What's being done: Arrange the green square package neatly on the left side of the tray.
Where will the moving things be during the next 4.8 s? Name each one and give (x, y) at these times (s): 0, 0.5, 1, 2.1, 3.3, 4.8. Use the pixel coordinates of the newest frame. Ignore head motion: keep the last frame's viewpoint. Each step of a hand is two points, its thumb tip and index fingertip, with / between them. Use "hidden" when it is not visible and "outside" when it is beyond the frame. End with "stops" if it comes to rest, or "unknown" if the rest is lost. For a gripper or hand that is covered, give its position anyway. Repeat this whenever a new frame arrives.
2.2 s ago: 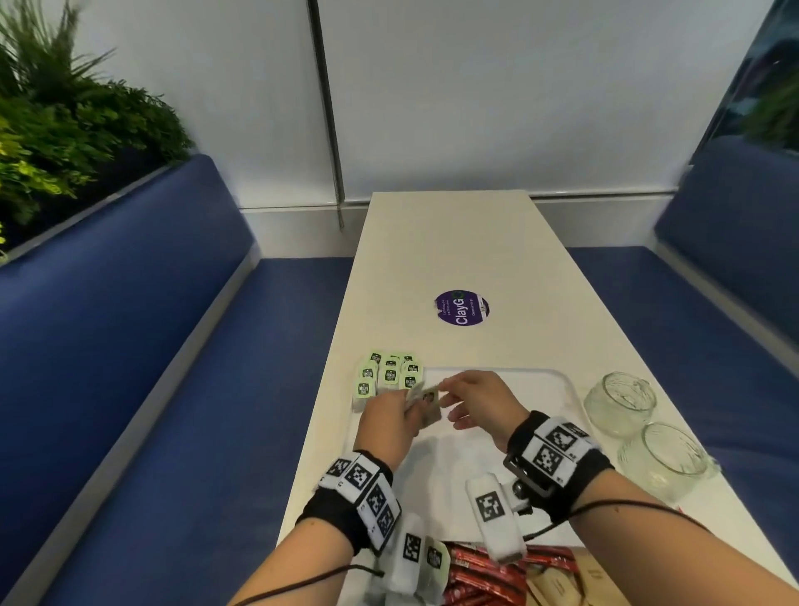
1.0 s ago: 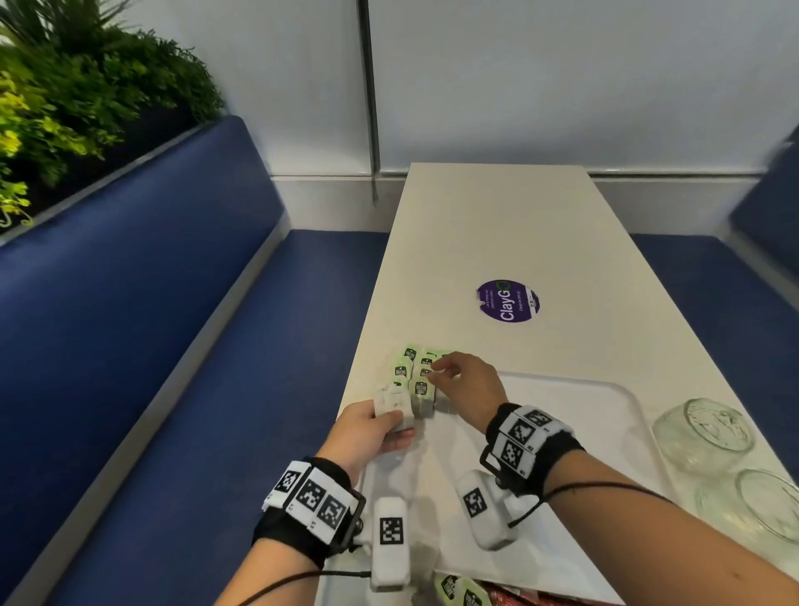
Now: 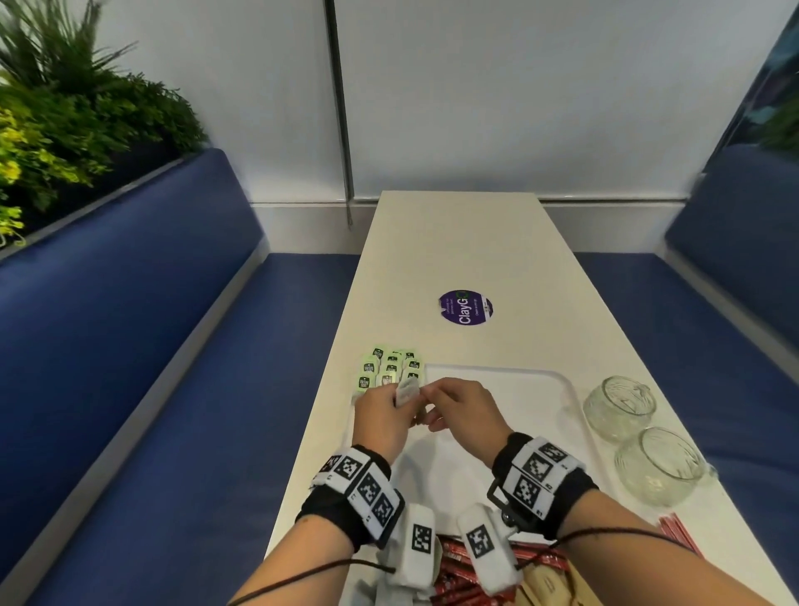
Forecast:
green-tagged tea bag: (421, 407) (415, 415) (409, 395) stops
green-tagged tea bag: (406, 392) (375, 395) (370, 398) (397, 410) (364, 391) (362, 403)
left hand: (422, 392)/(423, 416) (388, 397)/(399, 401) (375, 396)/(384, 396) (390, 398)/(394, 406) (354, 411)/(363, 401) (392, 527)/(348, 541)
right hand: (432, 388)/(420, 398) (425, 404)/(428, 409) (415, 380)/(419, 381) (398, 400)/(405, 385) (413, 402)/(412, 384) (413, 525)/(418, 498)

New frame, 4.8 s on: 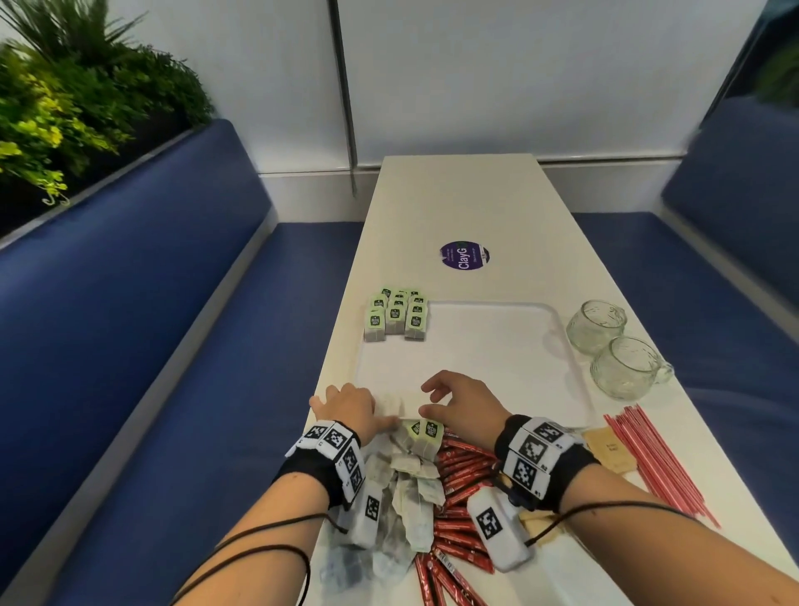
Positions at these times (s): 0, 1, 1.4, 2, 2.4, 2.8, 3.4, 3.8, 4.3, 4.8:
green-tagged tea bag: hidden hidden hidden hidden hidden hidden hidden (437, 367) (409, 348) (393, 328)
left hand: (402, 415)/(367, 425) (412, 424)/(390, 429) (403, 425)/(395, 435) (443, 442)/(438, 411) (373, 410)/(391, 413) (447, 439)/(432, 422) (437, 395)/(443, 403) (432, 375)/(434, 376) (400, 348)/(402, 357) (372, 336)/(377, 335)
right hand: (419, 406)/(423, 389) (457, 419)/(465, 421) (448, 419)/(453, 425) (407, 420)/(418, 423) (408, 485)/(407, 455) (429, 407)/(437, 414) (436, 382)/(439, 386) (434, 358)/(445, 363) (411, 339)/(414, 339) (396, 319)/(401, 320)

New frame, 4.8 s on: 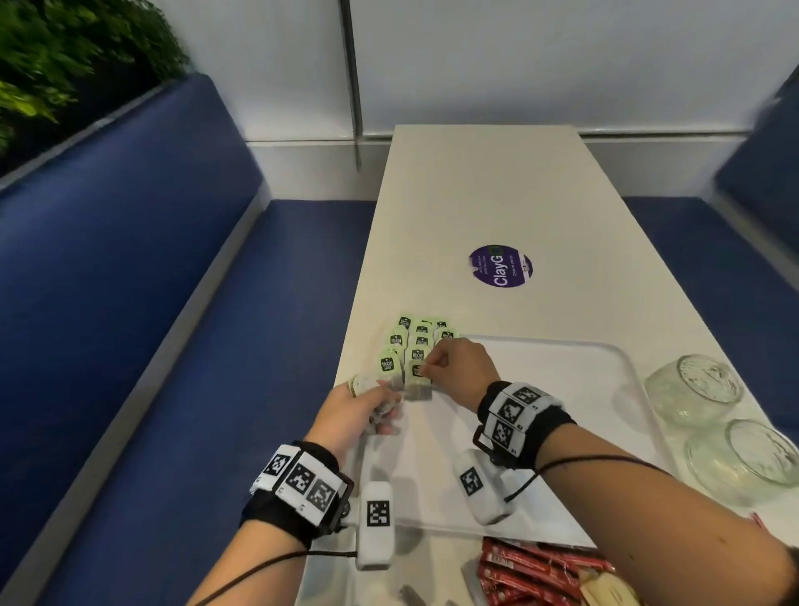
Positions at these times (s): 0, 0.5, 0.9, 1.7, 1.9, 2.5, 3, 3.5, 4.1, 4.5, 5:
green-tagged tea bag: hidden (425, 400) (475, 421) (457, 411) (456, 391) stops
green-tagged tea bag: hidden hidden hidden hidden hidden (425, 428) (470, 433) (458, 430) (419, 397) (420, 387) (423, 387)
green-tagged tea bag: hidden hidden hidden hidden hidden hidden (420, 428) (429, 424) (366, 411) (373, 406) (395, 410)
left hand: (391, 397)/(397, 392) (423, 402)/(423, 404) (440, 421)/(442, 413) (426, 414)/(430, 416) (418, 407)/(418, 399) (423, 423)/(438, 416) (443, 441)/(449, 440) (446, 434)/(459, 440) (381, 421)/(392, 414) (385, 409)/(398, 402) (423, 407)/(424, 413)
right hand: (422, 368)/(428, 370) (422, 383)/(421, 377) (476, 394)/(483, 403) (459, 394)/(464, 401) (458, 378)/(463, 383) (463, 371)/(468, 368) (468, 414)/(482, 421) (466, 410)/(470, 413) (430, 382)/(426, 389) (427, 366)/(426, 362) (432, 398)/(440, 405)

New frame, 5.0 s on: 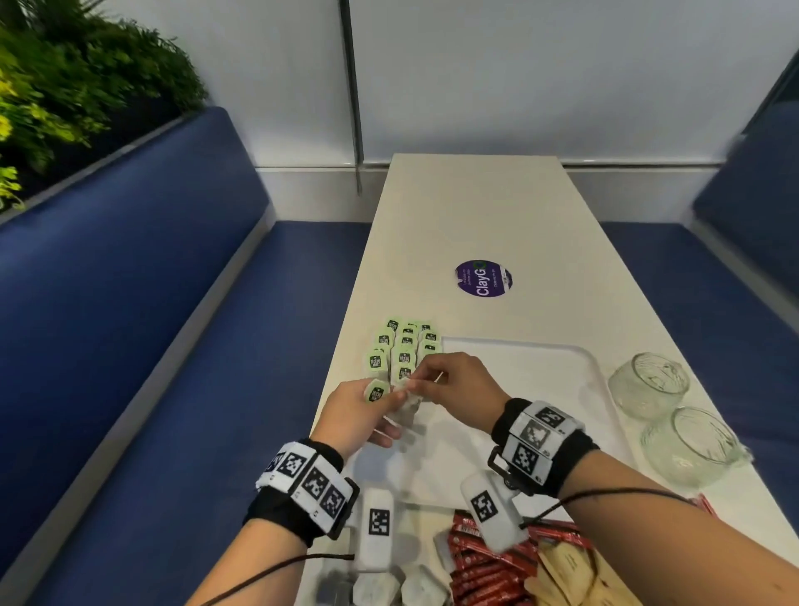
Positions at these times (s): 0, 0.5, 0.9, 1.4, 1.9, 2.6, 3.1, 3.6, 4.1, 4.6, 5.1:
green-tagged tea bag: (406, 397) (402, 407) (399, 414) (378, 380) (378, 373) (378, 364) (378, 364) hidden hidden hidden hidden
green-tagged tea bag: (377, 394) (393, 395) (348, 386) (333, 386) (366, 388) (377, 391) (378, 383) stops
left hand: (401, 392)/(403, 397) (409, 392)/(416, 401) (360, 384)/(367, 390) (337, 380)/(349, 377) (376, 388)/(360, 369) (371, 388)/(371, 391) (376, 380)/(370, 367) (366, 396)/(378, 383) (378, 392)/(379, 381) (397, 562)/(349, 580) (413, 582)/(391, 560)
right hand: (410, 384)/(416, 389) (422, 376)/(428, 390) (401, 398)/(401, 400) (382, 358)/(377, 365) (368, 363)/(372, 370) (412, 371)/(411, 369) (440, 383)/(445, 376) (429, 386)/(441, 377) (426, 388)/(441, 378) (436, 523)/(442, 513) (403, 574)/(392, 528)

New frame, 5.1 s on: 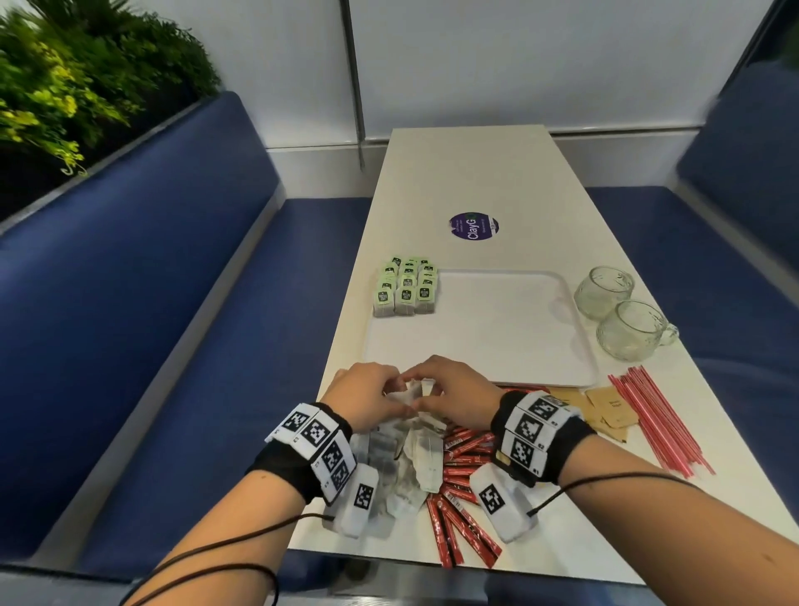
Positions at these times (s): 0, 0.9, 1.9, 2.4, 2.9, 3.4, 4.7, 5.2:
green-tagged tea bag: hidden (440, 338) (419, 329) (382, 322) (384, 310) stops
green-tagged tea bag: hidden (423, 339) (401, 320) (347, 311) (356, 315) (403, 310) stops
left hand: (415, 409)/(399, 397) (438, 347)/(443, 347) (408, 322)/(419, 325) (342, 306)/(358, 302) (357, 319)/(359, 311) (399, 316)/(394, 303) (383, 316)/(387, 307) (389, 317)/(389, 311)
right hand: (408, 404)/(399, 380) (442, 348)/(439, 347) (424, 314)/(425, 320) (388, 305)/(388, 308) (389, 292)/(394, 288) (405, 295)/(410, 301) (407, 302)/(412, 302) (411, 297)/(415, 286)

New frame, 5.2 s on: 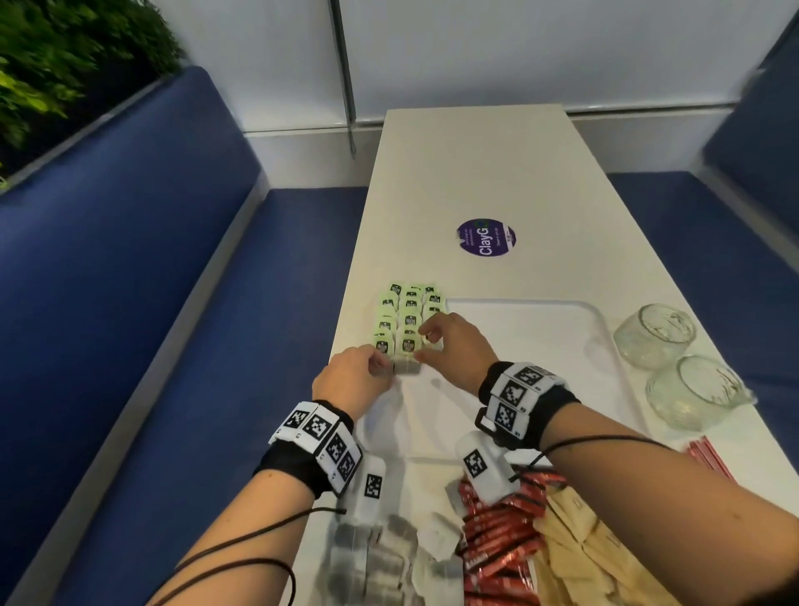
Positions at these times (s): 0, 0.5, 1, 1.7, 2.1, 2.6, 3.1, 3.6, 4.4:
green-tagged tea bag: hidden hidden hidden (441, 476) (438, 464) (450, 457) (446, 440) (446, 378) (431, 352)
green-tagged tea bag: hidden hidden (367, 539) (399, 483) (404, 477) (404, 459) (410, 428) (374, 368) (377, 350)
left hand: (389, 375)/(389, 367) (352, 555)/(374, 497) (340, 553)/(364, 529) (424, 493)/(422, 458) (430, 498)/(442, 496) (434, 471)/(435, 458) (432, 443)/(426, 453) (374, 371)/(395, 366) (389, 349)/(393, 346)
right hand: (416, 349)/(421, 332) (445, 491)/(446, 476) (455, 521)/(456, 509) (434, 484)/(438, 472) (417, 480)/(420, 467) (451, 440)/(451, 452) (456, 417)/(454, 428) (448, 360)/(451, 367) (426, 326)/(433, 327)

